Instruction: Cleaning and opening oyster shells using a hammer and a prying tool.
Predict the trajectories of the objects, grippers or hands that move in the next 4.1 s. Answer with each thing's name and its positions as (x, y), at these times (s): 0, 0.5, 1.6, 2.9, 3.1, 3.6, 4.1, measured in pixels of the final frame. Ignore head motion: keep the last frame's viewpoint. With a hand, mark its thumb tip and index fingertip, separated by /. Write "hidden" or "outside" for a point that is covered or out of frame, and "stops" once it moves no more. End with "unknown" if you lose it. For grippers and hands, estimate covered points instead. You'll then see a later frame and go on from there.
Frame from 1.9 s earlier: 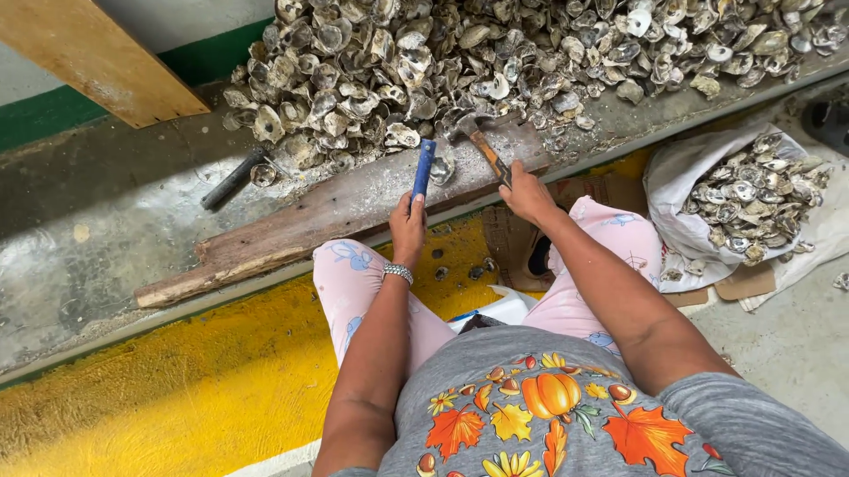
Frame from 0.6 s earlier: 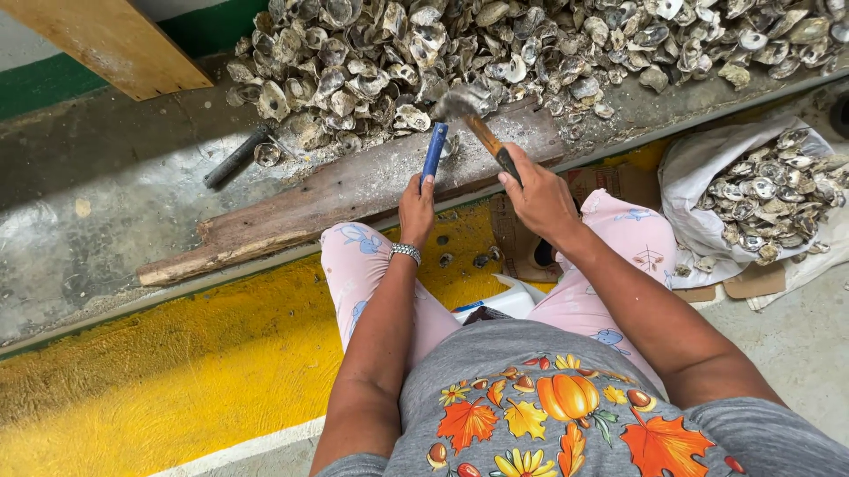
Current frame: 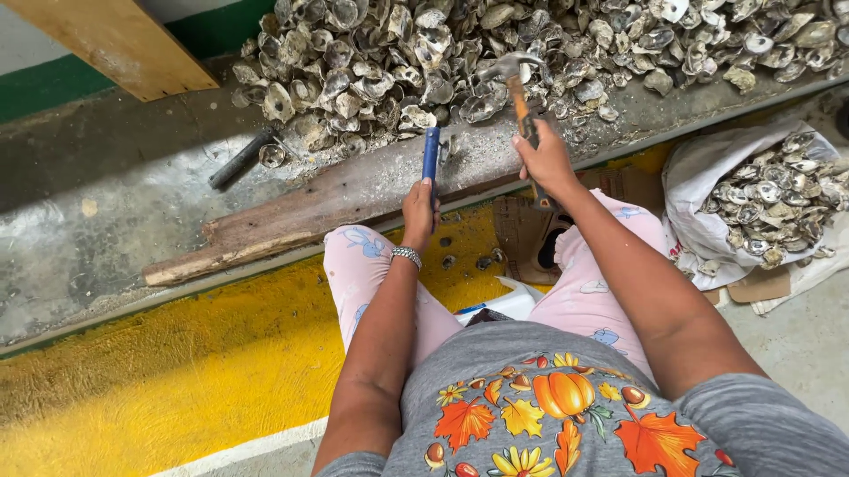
blue-handled prying tool: (430, 159) (450, 162) (411, 154) (405, 152) (408, 151) (408, 152) (427, 155)
gray-white oyster shell: (444, 150) (473, 142) (627, 178) hidden hidden hidden hidden
small gray oyster shell: hidden hidden hidden hidden hidden (480, 83) (448, 156)
left hand: (427, 180)/(437, 192) (441, 186)/(442, 187) (419, 180)/(419, 188) (416, 174)/(412, 175) (417, 172)/(414, 175) (420, 176)/(415, 178) (423, 180)/(426, 193)
right hand: (514, 146)/(521, 131) (468, 155)/(477, 130) (641, 179)/(637, 161) (601, 40)/(616, 4) (594, 50)/(618, 11) (493, 115)/(482, 92) (519, 163)/(533, 133)

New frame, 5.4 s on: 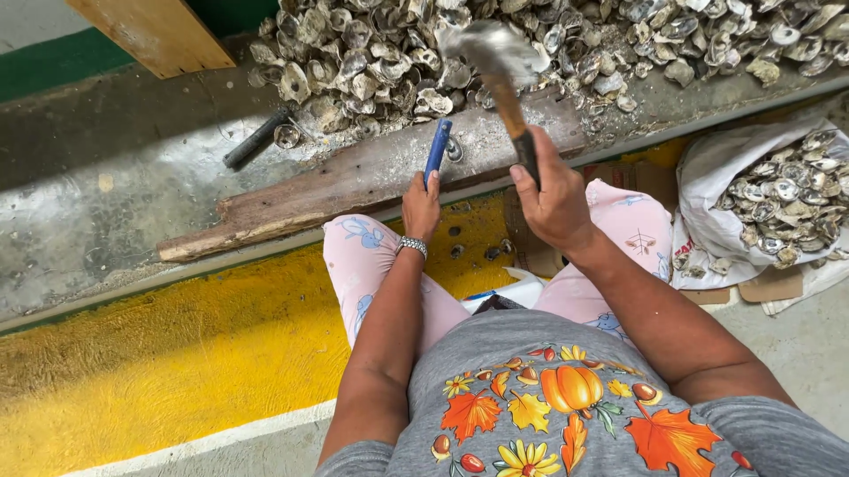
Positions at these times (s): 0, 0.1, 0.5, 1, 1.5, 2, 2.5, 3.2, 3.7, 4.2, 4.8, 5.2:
claw hammer with orange and black handle: (513, 119) (521, 123) (513, 131) (500, 137) (508, 140) stops
blue-handled prying tool: (436, 151) (437, 152) (438, 154) (449, 153) (462, 155) (423, 146) (421, 145) (418, 149) (412, 150) stops
small gray oyster shell: (454, 150) (454, 150) (454, 150) (454, 150) (483, 153) (502, 143) hidden hidden hidden hidden hidden hidden
left hand: (434, 172)/(428, 185) (434, 171)/(428, 185) (434, 175)/(430, 186) (442, 178)/(441, 192) (451, 180)/(445, 186) (422, 169)/(424, 184) (421, 170)/(420, 187) (419, 173)/(422, 189) (414, 173)/(422, 188) stops
right hand: (511, 168)/(527, 126) (514, 169)/(530, 132) (510, 164)/(516, 147) (470, 162)/(489, 149) (483, 159)/(494, 175) (510, 156)/(514, 170) (731, 189)/(722, 193) (538, 151)/(541, 143) (601, 70)/(609, 62) (620, 58)/(618, 39) (635, 41)/(665, 1) (636, 22)/(640, 17)

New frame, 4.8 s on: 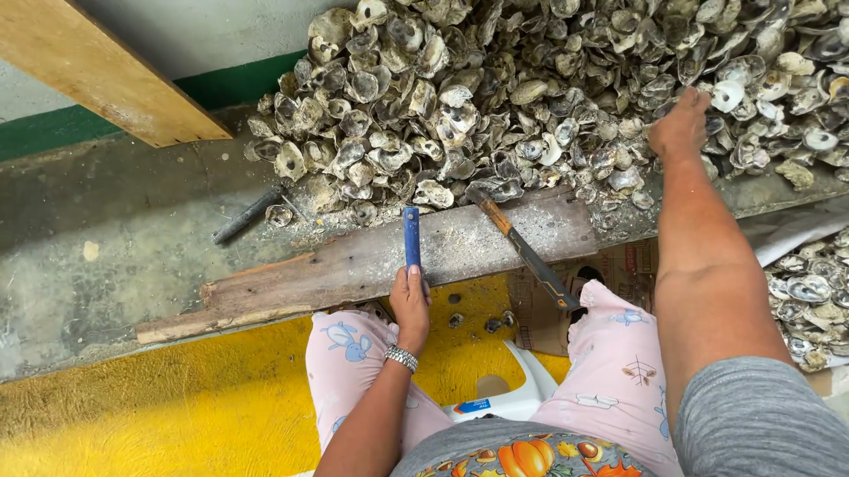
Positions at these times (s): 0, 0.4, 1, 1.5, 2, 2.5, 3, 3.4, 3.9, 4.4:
claw hammer with orange and black handle: (520, 245) (520, 245) (520, 245) (494, 246) (469, 321) (484, 292) (519, 329) (480, 316) (526, 266) (535, 227)
blue-handled prying tool: (413, 240) (409, 243) (420, 252) (428, 251) (439, 254) (439, 251) (440, 253) (444, 257) stops
dark and white oyster shell: hidden (645, 116) (464, 256) stops
left hand: (413, 266)/(422, 276) (412, 270)/(421, 282) (419, 281)/(421, 287) (425, 278)/(430, 291) (432, 275)/(438, 287) (430, 275)/(439, 288) (432, 279)/(433, 287) (436, 283)/(434, 289) stops
right hand: (657, 124)/(691, 85) (659, 111)/(664, 104) (487, 259)/(492, 240) (500, 274)/(512, 281) (490, 360)/(499, 335) (501, 333)/(514, 319) (525, 379)/(538, 345) (510, 366)/(525, 342) (535, 316)/(548, 311) (531, 249)/(556, 230)

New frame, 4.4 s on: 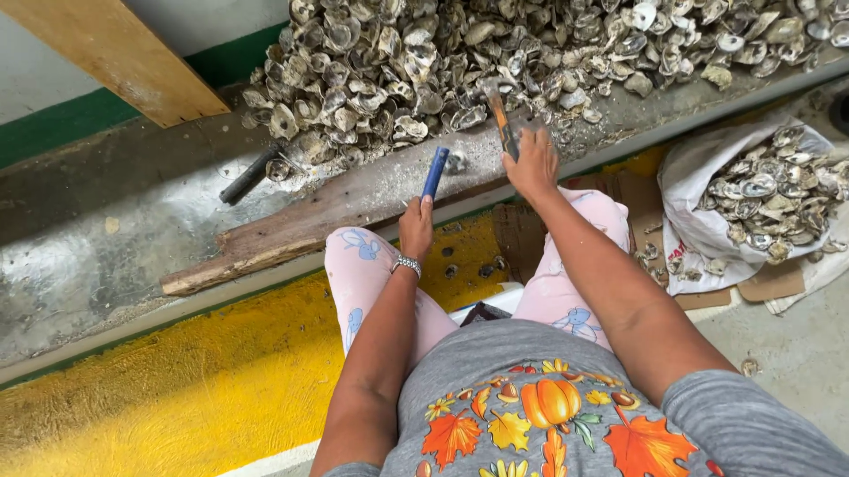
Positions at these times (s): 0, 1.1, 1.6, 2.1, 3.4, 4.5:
claw hammer with orange and black handle: (505, 134) (512, 134) (512, 134) (506, 137) (495, 174) (516, 141)
blue-handled prying tool: (434, 175) (423, 170) (428, 169) (444, 165) (448, 166) (458, 171)
dark and white oyster shell: (455, 163) (461, 158) (458, 154) (461, 163) (461, 163) (478, 163)
left hand: (427, 197)/(425, 211) (425, 193)/(424, 208) (426, 193)/(425, 207) (434, 185)/(437, 201) (440, 182)/(434, 195) (444, 191)/(438, 203)
right hand: (504, 156)/(524, 136) (473, 156)/(476, 157) (473, 159)/(472, 157) (506, 159)/(522, 158) (518, 216)/(526, 202) (477, 159)/(489, 170)

